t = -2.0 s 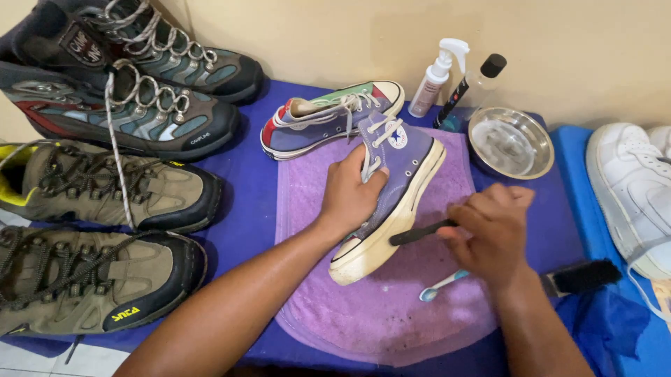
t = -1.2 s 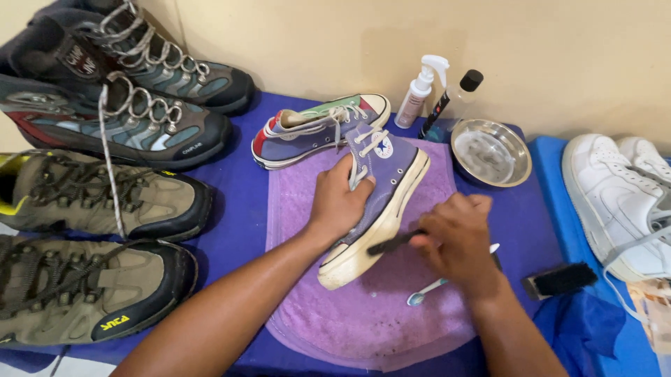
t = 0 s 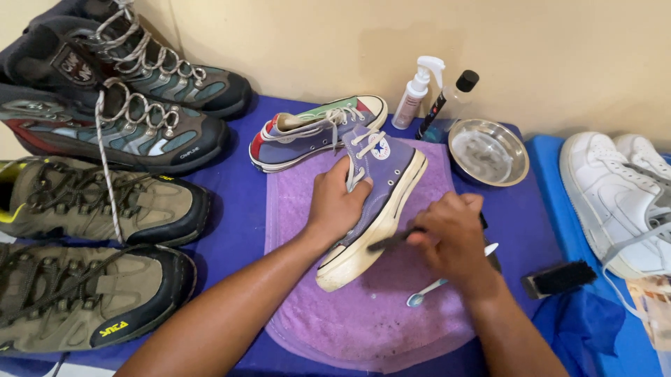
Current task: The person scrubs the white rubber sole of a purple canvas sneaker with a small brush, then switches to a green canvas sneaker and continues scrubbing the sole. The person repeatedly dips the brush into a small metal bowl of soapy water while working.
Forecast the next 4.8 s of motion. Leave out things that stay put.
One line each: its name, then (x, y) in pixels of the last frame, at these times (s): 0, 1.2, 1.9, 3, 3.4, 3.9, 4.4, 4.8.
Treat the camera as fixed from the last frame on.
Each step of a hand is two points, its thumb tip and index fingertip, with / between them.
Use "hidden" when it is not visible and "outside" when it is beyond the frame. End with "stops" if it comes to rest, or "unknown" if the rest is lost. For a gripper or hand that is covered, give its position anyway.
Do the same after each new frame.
small black scrubbing brush: (401, 239) (415, 218) (440, 178) (498, 168) (500, 162) (504, 156) (451, 190) (439, 217)
left hand: (371, 179)/(367, 175) (375, 178)/(371, 173) (373, 177)/(369, 173) (369, 179)/(373, 165) (369, 178)/(372, 166) (370, 178)/(372, 164) (365, 167)/(361, 157) (377, 168)/(369, 159)
right hand: (404, 244)/(416, 232) (418, 219)/(424, 214) (446, 180)/(454, 192) (518, 183)/(513, 173) (524, 189)/(516, 164) (526, 183)/(523, 165) (482, 192)/(462, 184) (460, 208)/(451, 209)

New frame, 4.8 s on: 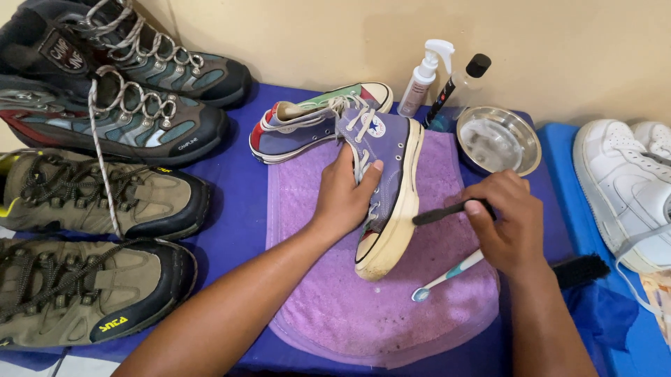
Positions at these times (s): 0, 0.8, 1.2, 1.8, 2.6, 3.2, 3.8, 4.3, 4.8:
small black scrubbing brush: (446, 212) (416, 252) (394, 273) (418, 250) (433, 216) (427, 218) (404, 248) (434, 205) (407, 239)
left hand: (381, 161)/(373, 151) (379, 162)/(368, 161) stops
right hand: (468, 202)/(458, 203) (425, 236)/(439, 231) (404, 256)/(415, 247) (428, 231)/(444, 225) (440, 199)/(444, 199) (434, 207)/(439, 205) (412, 230)/(420, 225) (446, 193)/(453, 195) (418, 222)/(427, 221)

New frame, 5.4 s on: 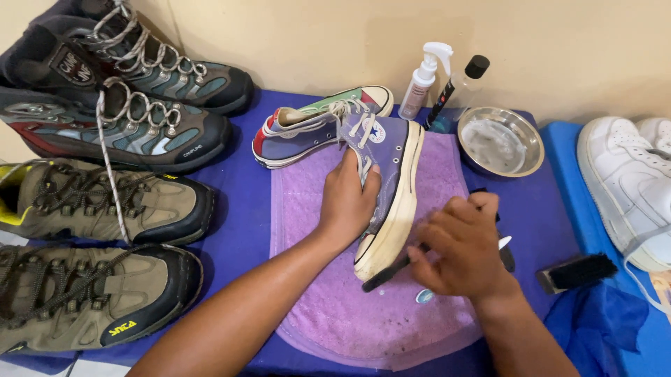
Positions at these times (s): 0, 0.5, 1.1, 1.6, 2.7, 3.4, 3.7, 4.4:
purple and green canvas high-top sneaker: (388, 192) (389, 192) (386, 192) (392, 193) (422, 212) stops
purple and green canvas high-top sneaker: (315, 127) (315, 127) (315, 127) (315, 127) (315, 127) (325, 103) (311, 99) (325, 99)
small black scrubbing brush: (394, 269) (415, 249) (441, 223) (522, 160) (515, 166) (510, 158) stops
left hand: (377, 167)/(367, 167) (374, 168)/(370, 158) (374, 168)/(370, 159) (387, 175)/(385, 158) (304, 149)/(277, 77) (287, 99)/(291, 49) (417, 197)/(393, 118) (280, 66)/(290, 66)
right hand: (403, 248)/(420, 243) (435, 226)/(450, 229) (473, 204)/(479, 213) (543, 182)/(542, 170) (530, 180)/(532, 168) (529, 178)/(535, 158) (532, 177)/(533, 158) (529, 178)/(530, 161)

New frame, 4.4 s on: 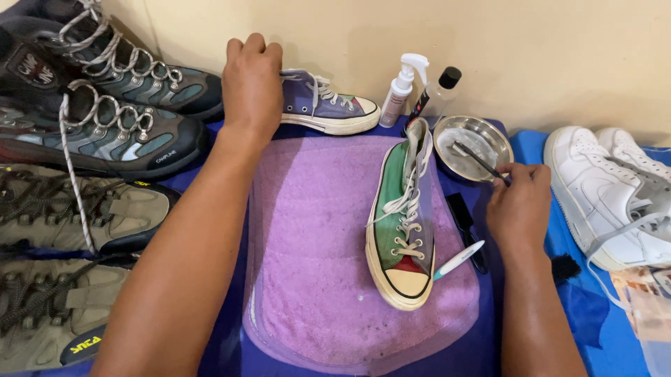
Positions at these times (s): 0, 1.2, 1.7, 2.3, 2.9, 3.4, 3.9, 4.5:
purple and green canvas high-top sneaker: (402, 218) (416, 206) (362, 192) (354, 210) (356, 207) (366, 184) (361, 202) (367, 199)
left hand: (258, 72)/(269, 72) (433, 151)/(431, 154) (307, 157)/(319, 150) (322, 189)/(329, 177) (309, 180)/(318, 153) (299, 168)/(300, 161) (312, 173)/(297, 191) (325, 170)/(318, 192)

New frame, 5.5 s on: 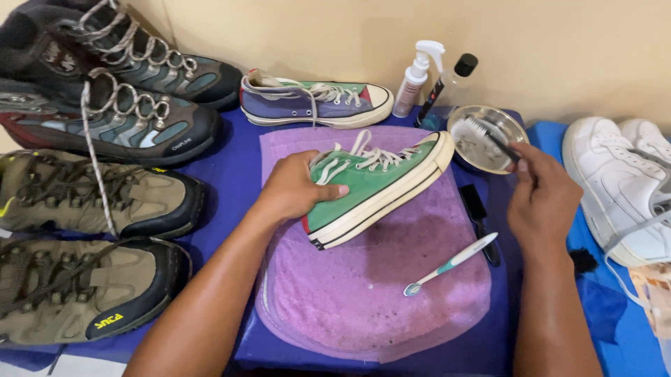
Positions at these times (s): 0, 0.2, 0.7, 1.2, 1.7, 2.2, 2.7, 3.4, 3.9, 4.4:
small black scrubbing brush: (497, 141) (447, 167) (451, 172) (454, 164) (400, 206) (428, 179) (408, 202) (417, 188) (413, 199) (420, 190)
right hand: (527, 164)/(513, 145) (480, 178)/(463, 165) (476, 168)/(463, 164) (478, 167)/(476, 171) (416, 198)/(416, 197) (447, 178)/(449, 181) (423, 198)/(419, 201) (437, 179)/(435, 181) (436, 195)/(435, 196) (438, 189)/(436, 193)

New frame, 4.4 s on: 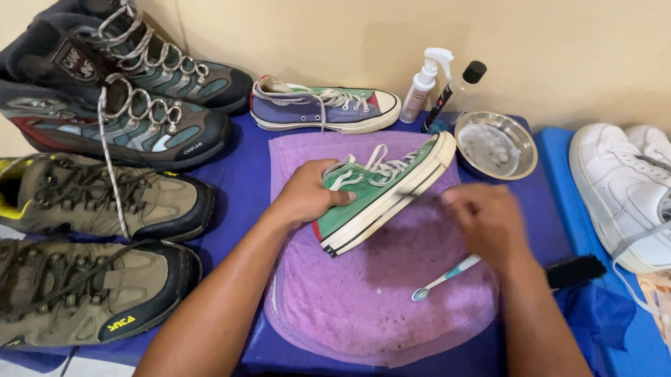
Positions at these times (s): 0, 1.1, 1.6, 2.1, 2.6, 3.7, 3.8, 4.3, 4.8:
small black scrubbing brush: (428, 195) (463, 177) (469, 161) (450, 176) (414, 197) (413, 200) (437, 182) (461, 166) (420, 195)
right hand: (446, 194)/(444, 197) (484, 175)/(485, 188) (482, 148)/(490, 152) (462, 159)/(468, 162) (425, 179)/(434, 177) (426, 184)/(435, 182) (457, 169)/(467, 166) (483, 158)/(488, 158) (434, 181)/(444, 176)

